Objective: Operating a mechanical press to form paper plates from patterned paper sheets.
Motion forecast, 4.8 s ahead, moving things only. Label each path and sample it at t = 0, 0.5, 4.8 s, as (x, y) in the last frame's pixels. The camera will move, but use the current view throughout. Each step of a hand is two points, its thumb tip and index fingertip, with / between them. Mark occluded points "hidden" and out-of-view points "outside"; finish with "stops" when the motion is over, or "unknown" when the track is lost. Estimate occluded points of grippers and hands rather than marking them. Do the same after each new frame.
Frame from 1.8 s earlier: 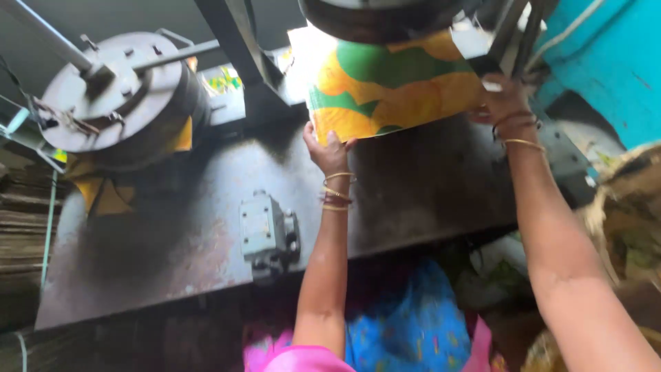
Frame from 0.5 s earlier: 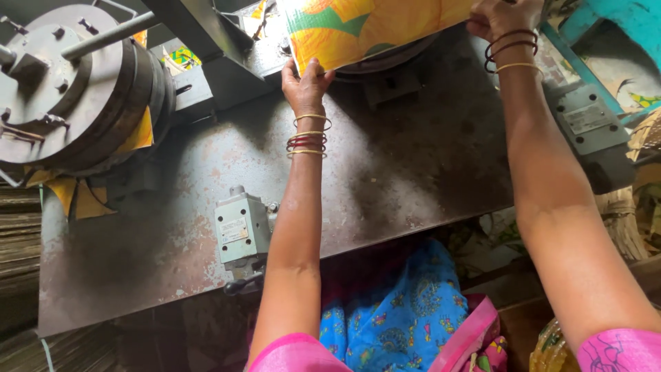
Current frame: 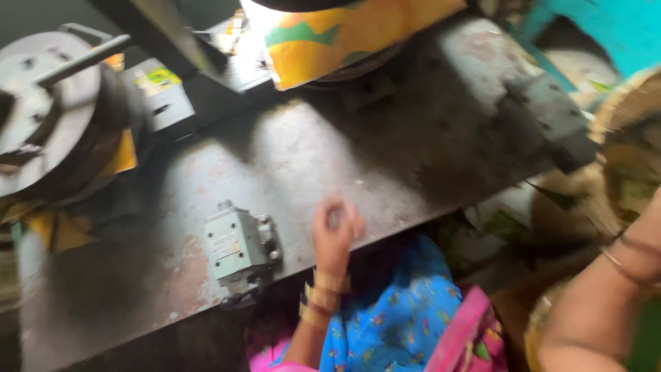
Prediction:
left hand: (350, 209)/(339, 198) (380, 294)/(376, 285) (340, 329)/(331, 323)
right hand: (542, 39)/(554, 15) (648, 50)/(612, 64) (443, 155)/(420, 149)

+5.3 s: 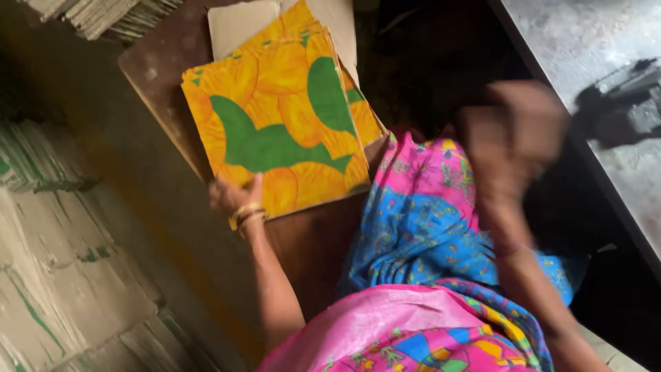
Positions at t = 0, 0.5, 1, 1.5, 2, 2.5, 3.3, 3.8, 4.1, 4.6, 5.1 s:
yellow-green paper plate: hidden hidden outside outside outside outside outside (577, 99) (642, 171) (643, 110) outside
yellow triangular paper scrap: hidden hidden hidden hidden hidden (591, 2) outside stops
yellow-green patterned paper sheet: (277, 129) (261, 118) stops
left hand: (258, 177)/(221, 173) (405, 116)/(389, 101) (595, 84)/(590, 62) outside outside (571, 12)/(543, 10) outside (437, 189)/(454, 177) (449, 184)/(444, 154) (521, 169)/(516, 154) outside
right hand: (468, 114)/(487, 92) outside outside outside outside outside outside outside outside outside outside

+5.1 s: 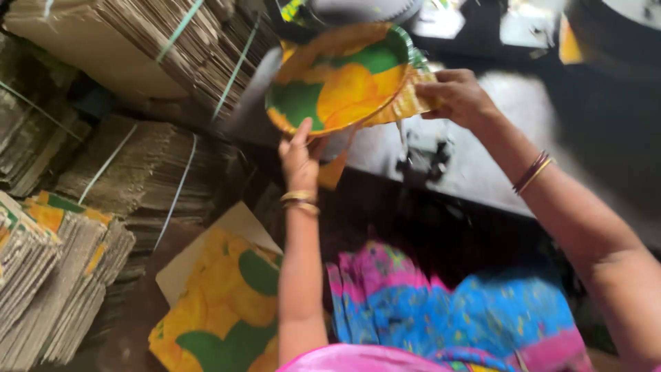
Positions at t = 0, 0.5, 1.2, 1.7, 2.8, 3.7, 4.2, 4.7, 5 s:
yellow-green paper plate: (341, 81) outside outside outside stops
black-knobbed valve lever: hidden (444, 173) (444, 173) (441, 157) (418, 172) stops
left hand: (309, 122)/(301, 115) (312, 40)/(302, 41) (343, 198)/(341, 197) (365, 200)/(359, 196) (386, 261)/(381, 255) stops
right hand: (420, 86)/(417, 85) (413, 15)/(415, 20) outside (420, 141)/(417, 134) (394, 162)/(402, 177) stops

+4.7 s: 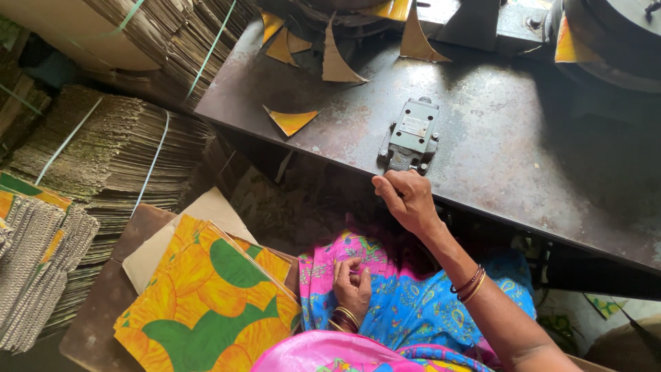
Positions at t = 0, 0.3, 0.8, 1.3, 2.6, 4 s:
black-knobbed valve lever: (401, 190) (401, 190) (423, 160) (428, 141) (400, 207) (441, 138)
left hand: (367, 269)/(361, 260) (366, 269)/(360, 260) (369, 269)/(362, 261) (363, 267)/(356, 260) (358, 70)/(358, 71) (344, 106)/(344, 107)
right hand: (376, 179)/(385, 194) (376, 179)/(384, 193) (407, 126)/(402, 139) (419, 109)/(409, 119) (383, 175)/(383, 183) (434, 101)/(426, 93)

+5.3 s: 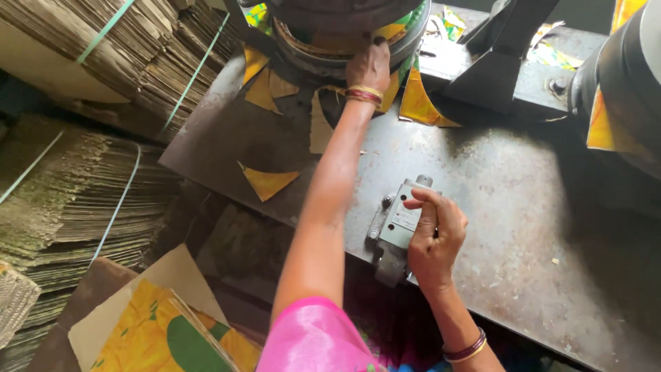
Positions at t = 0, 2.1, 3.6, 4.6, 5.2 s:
yellow-green patterned paper sheet: (160, 339) (160, 339) (129, 343) (276, 20) (277, 24)
black-knobbed valve lever: (435, 229) hidden (358, 241) stops
left hand: (381, 58)/(380, 43) (218, 351)/(203, 344) outside (219, 105)/(209, 101) (191, 162)/(183, 161)
right hand: (428, 200)/(417, 194) outside outside/(179, 348) (345, 28)/(355, 23) (346, 30)/(355, 31)

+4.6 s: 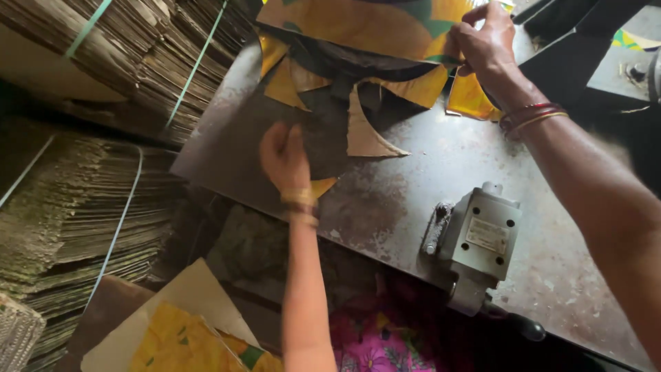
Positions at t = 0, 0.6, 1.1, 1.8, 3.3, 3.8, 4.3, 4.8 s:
yellow-green patterned paper sheet: (362, 23) (372, 31) (374, 29) (374, 29) (388, 48) (411, 90) stops
black-knobbed valve lever: (528, 329) (528, 329) (528, 329) (508, 317) (532, 328) (530, 338) (523, 339) (521, 334)
left hand: (297, 132)/(283, 127) (269, 203)/(257, 201) (490, 302)/(462, 260) (574, 321)/(552, 322) (588, 327)/(565, 334) (589, 348)/(567, 346) (586, 354)/(556, 356) (570, 336)/(549, 341)
right hand: (460, 32)/(471, 23) (462, 33)/(469, 34) (602, 210)/(595, 207) (495, 94)/(476, 118) (458, 81)/(455, 89) (522, 103)/(508, 117) (569, 211)/(554, 212) (490, 58)/(484, 76)

